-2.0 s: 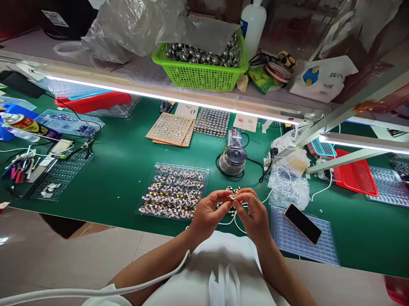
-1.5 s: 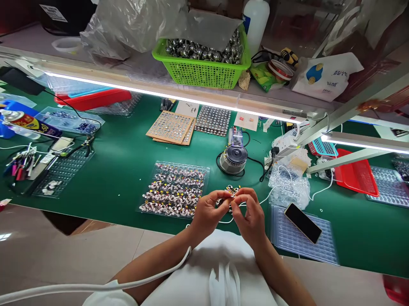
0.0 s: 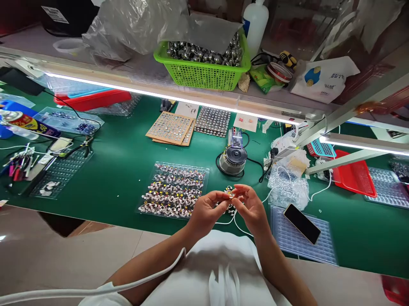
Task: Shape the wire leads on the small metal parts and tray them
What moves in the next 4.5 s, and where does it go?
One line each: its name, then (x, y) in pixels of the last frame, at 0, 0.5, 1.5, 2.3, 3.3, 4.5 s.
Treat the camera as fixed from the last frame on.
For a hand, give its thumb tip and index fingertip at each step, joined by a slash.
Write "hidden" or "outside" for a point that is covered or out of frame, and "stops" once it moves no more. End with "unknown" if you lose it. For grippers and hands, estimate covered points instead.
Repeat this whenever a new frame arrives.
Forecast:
small metal part with wire leads: (231, 196) (230, 198) (230, 204) (229, 210) (224, 219) hidden
left hand: (230, 202)/(231, 199) (230, 204)/(227, 198) (229, 205)/(231, 205) (228, 209)/(227, 211) (229, 212)/(224, 210) (186, 176)/(184, 178)
right hand: (234, 200)/(235, 188) (233, 204)/(233, 203) (234, 207)/(232, 206) (232, 208)/(232, 211) (229, 213)/(227, 207) (228, 164)/(227, 164)

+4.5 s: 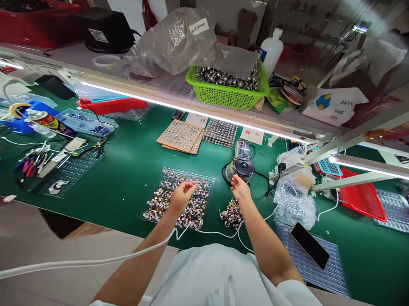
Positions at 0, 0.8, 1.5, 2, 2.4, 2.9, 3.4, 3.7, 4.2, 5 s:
small metal part with wire leads: (195, 184) (224, 204) (246, 221) (247, 227) (246, 225) (244, 220) (247, 213) (245, 210) (248, 216) (246, 216)
left hand: (196, 185)/(193, 187) (220, 199)/(217, 201) (243, 222)/(240, 221) (244, 245)/(253, 247) (243, 230)/(247, 220) (246, 223)/(246, 219) (247, 214)/(244, 210) (245, 212)/(241, 209) (249, 216)/(247, 213) (243, 218)/(246, 215)
right hand: (235, 176)/(234, 176) (238, 201)/(237, 191) (252, 225)/(252, 217) (253, 221)/(253, 212) (254, 223)/(255, 214) (249, 225)/(247, 212) (246, 218)/(246, 210) (253, 219)/(252, 217) (252, 220)/(251, 226) (249, 218)/(250, 224)

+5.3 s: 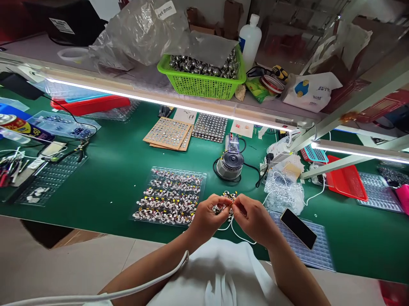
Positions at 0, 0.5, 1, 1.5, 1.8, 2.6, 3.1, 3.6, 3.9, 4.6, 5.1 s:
small metal part with wire leads: (231, 206) (229, 205) (228, 199) (228, 200) (229, 200) (229, 207) (225, 225) (215, 208) (231, 199) hidden hidden
small metal part with wire leads: hidden hidden hidden hidden hidden hidden hidden hidden hidden (174, 183) (201, 185)
left hand: (228, 208)/(232, 205) (226, 206)/(230, 203) (226, 202)/(226, 199) (229, 202)/(219, 201) (229, 203)/(222, 202) (228, 208)/(228, 207) (227, 220)/(226, 223) (212, 204)/(206, 203) (155, 188)/(154, 188) (175, 183)/(173, 184) (200, 184)/(200, 186)
right hand: (234, 207)/(238, 213) (231, 203)/(233, 210) (231, 201)/(232, 195) (233, 203)/(231, 202) (234, 203)/(232, 203) (232, 208)/(230, 207) (228, 220)/(229, 208) (221, 207)/(220, 211) (230, 198)/(229, 201) (230, 172)/(228, 172) (214, 156)/(213, 153)

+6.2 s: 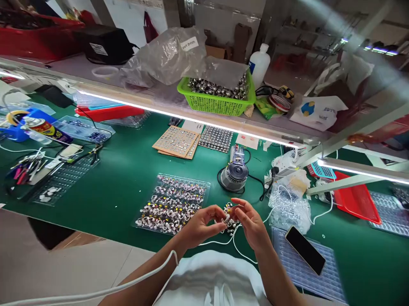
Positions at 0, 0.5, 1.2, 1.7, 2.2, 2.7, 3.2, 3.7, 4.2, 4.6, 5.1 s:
small metal part with wire leads: (227, 218) (236, 233) (235, 227) (236, 225) (234, 218) (235, 220) (236, 219) (236, 219) (234, 219) (233, 221) (232, 225)
left hand: (225, 225)/(226, 220) (233, 246)/(239, 239) (235, 233)/(237, 223) (235, 229)/(236, 226) (234, 219)/(233, 216) (235, 222)/(237, 218) (235, 223)/(238, 218) (234, 224)/(237, 219) (235, 226)/(234, 219) (233, 224)/(231, 220) (233, 227)/(225, 222)
right hand: (237, 208)/(233, 199) (243, 227)/(243, 215) (241, 227)/(245, 217) (239, 231)/(242, 213) (244, 229)/(246, 223) (238, 224)/(237, 224) (240, 220)/(239, 221) (239, 221)/(239, 221) (237, 220)/(236, 219) (238, 221)/(236, 211) (237, 225)/(235, 225)

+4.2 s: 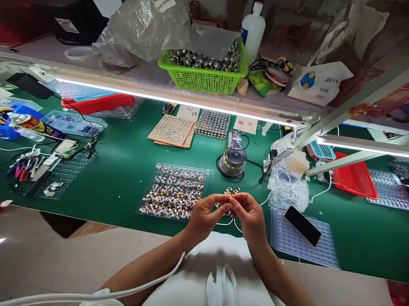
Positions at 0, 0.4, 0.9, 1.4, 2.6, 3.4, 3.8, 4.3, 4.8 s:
small metal part with wire leads: (230, 200) (229, 201) (229, 205) (225, 205) (220, 223) (232, 196) hidden hidden hidden
left hand: (231, 206)/(231, 200) (229, 204)/(228, 201) (228, 206)/(222, 203) (223, 206)/(219, 204) (223, 219)/(219, 214) (191, 199)/(192, 198) (200, 201)/(198, 199) stops
right hand: (233, 200)/(233, 199) (234, 201)/(232, 193) (233, 205)/(231, 205) (235, 203)/(234, 204) (225, 218)/(222, 213) (231, 196)/(229, 199) (239, 187)/(239, 184) (248, 158)/(248, 158) (233, 196)/(231, 194)

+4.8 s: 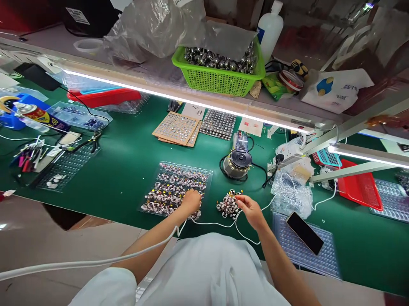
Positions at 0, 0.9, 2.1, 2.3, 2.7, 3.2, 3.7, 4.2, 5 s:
small metal part with wire leads: hidden (206, 200) (231, 206) (234, 203) (233, 199) (239, 203) stops
left hand: (202, 201)/(201, 197) (206, 198)/(206, 198) (233, 213)/(231, 207) (233, 209)/(234, 206) (233, 201)/(233, 197) (240, 207)/(240, 202) (238, 208)/(240, 203) (238, 210)/(240, 203) (238, 209)/(236, 204)
right hand: (238, 201)/(235, 197) (222, 213)/(224, 197) (235, 207)/(236, 199) (235, 208)/(237, 199) (243, 210)/(243, 201) (242, 208)/(240, 210) (242, 206)/(240, 209) (242, 205)/(241, 208) (242, 207)/(240, 194)

